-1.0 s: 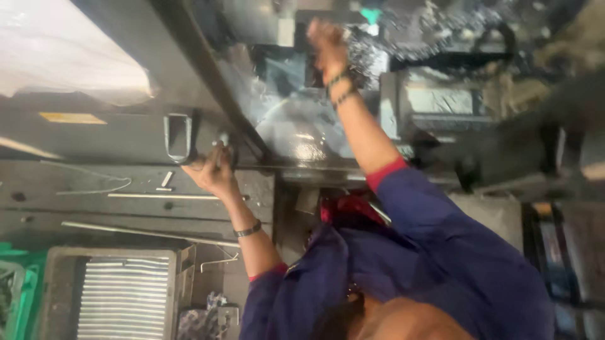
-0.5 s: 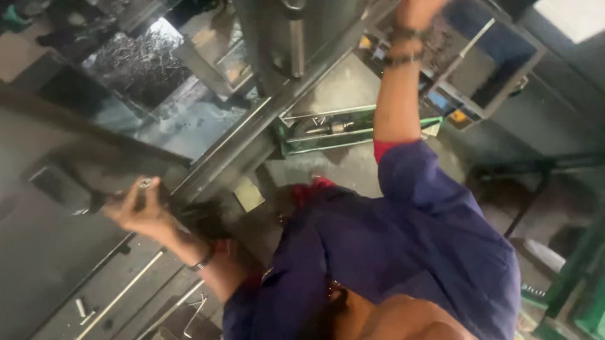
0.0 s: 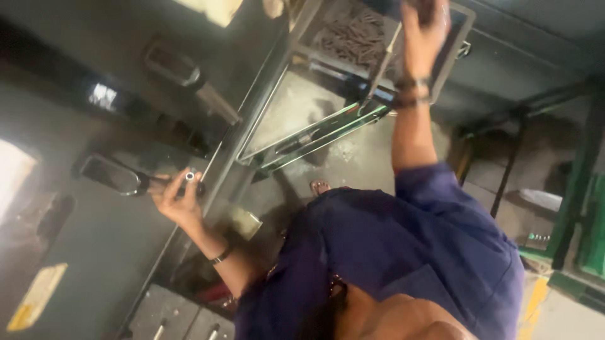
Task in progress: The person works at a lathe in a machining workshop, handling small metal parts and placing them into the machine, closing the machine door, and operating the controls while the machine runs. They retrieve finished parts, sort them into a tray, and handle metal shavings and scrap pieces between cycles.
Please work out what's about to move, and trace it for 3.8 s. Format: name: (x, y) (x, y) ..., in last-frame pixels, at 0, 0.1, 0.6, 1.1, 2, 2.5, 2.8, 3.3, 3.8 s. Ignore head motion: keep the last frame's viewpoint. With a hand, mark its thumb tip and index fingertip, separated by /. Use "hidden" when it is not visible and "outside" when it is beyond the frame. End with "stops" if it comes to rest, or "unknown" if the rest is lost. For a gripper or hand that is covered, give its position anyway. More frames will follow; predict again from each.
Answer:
grey sliding lathe door with window: (71, 189) (79, 176) (74, 166) (87, 214) stops
small shiny metal sleeve: (190, 177) (196, 165) (189, 161) (251, 207) (296, 242) (295, 243) (317, 254) (335, 292) outside
air blow gun with long nozzle: (380, 68) (380, 68) (368, 69) (332, 194) (363, 226) (365, 163) (368, 121) (376, 39) hidden
left hand: (201, 177)/(184, 171) (207, 166)/(190, 159) (194, 158)/(180, 155) (241, 205)/(235, 198) (293, 240)/(277, 240) (290, 252)/(280, 247) (323, 246)/(306, 253) (341, 285)/(328, 297) outside
right hand: (411, 3)/outside (404, 48)/(426, 34) (349, 105)/(367, 84) (350, 198)/(335, 184) (376, 227)/(363, 212) (355, 161)/(349, 164) (348, 35)/(366, 18) (277, 185)/(277, 188) outside

